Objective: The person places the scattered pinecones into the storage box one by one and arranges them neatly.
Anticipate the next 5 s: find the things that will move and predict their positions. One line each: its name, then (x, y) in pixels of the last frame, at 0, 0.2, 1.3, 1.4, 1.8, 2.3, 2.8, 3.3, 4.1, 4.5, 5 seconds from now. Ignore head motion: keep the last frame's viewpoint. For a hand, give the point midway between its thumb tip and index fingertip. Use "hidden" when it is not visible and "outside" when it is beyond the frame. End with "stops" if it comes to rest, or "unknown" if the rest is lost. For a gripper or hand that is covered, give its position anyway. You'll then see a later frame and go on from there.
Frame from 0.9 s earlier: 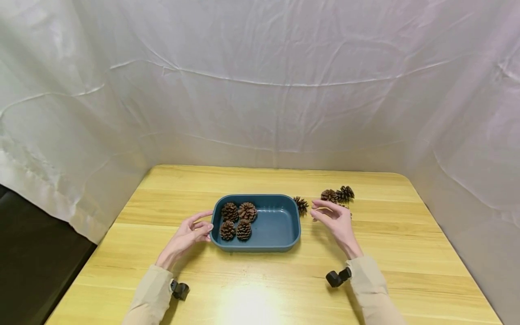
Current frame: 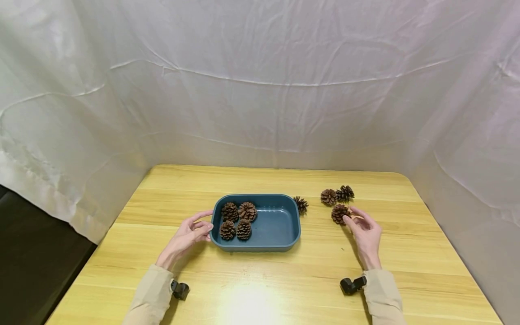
brown pinecone: (340, 214) (341, 214) (339, 214) (339, 214) (339, 211) (335, 207) (326, 205) (311, 203) (297, 200) (289, 200) (277, 210)
right hand: (348, 212) (347, 212) (342, 211) (342, 211) (343, 209) (342, 205) (336, 204) (320, 203) (302, 197) (294, 198) (281, 208)

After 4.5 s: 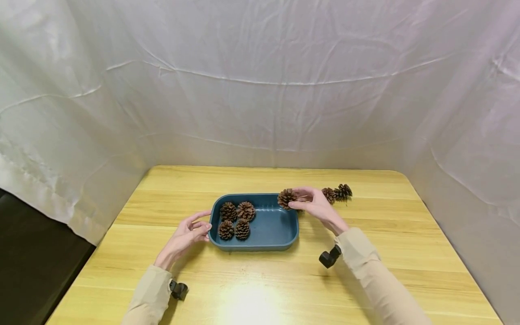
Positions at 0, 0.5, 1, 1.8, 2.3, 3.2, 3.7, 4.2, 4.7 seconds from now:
brown pinecone: (287, 199) (275, 209) (267, 218) (263, 232) (261, 235) stops
right hand: (292, 197) (279, 207) (270, 216) (266, 230) (265, 233) stops

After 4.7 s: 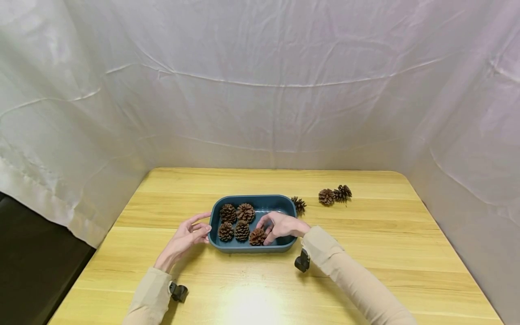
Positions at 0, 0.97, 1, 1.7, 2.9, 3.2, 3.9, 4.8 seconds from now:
right hand: (263, 237) (262, 238) (262, 238) (262, 235) (269, 225) (274, 223) (291, 218) (318, 211)

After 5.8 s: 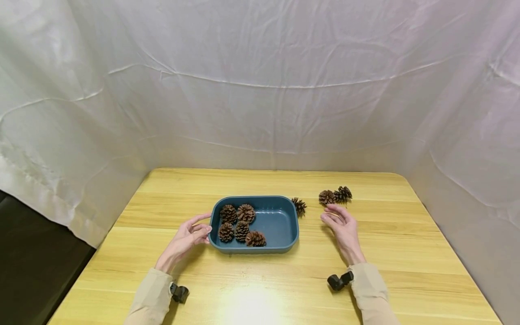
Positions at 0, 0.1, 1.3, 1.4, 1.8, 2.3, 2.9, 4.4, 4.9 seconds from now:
right hand: (325, 211) (323, 211) (309, 205) (309, 205) (306, 204) (304, 204) (303, 205) (308, 204) (312, 200)

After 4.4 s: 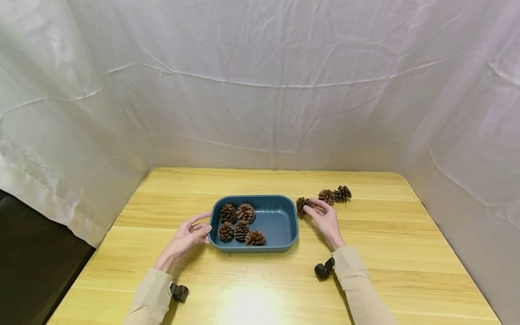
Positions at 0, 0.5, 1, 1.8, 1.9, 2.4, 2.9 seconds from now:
brown pinecone: (303, 206) (307, 202) (306, 198) (295, 193) (294, 193) (288, 189) hidden
right hand: (308, 203) (312, 199) (311, 196) (300, 191) (299, 191) (290, 185) unknown

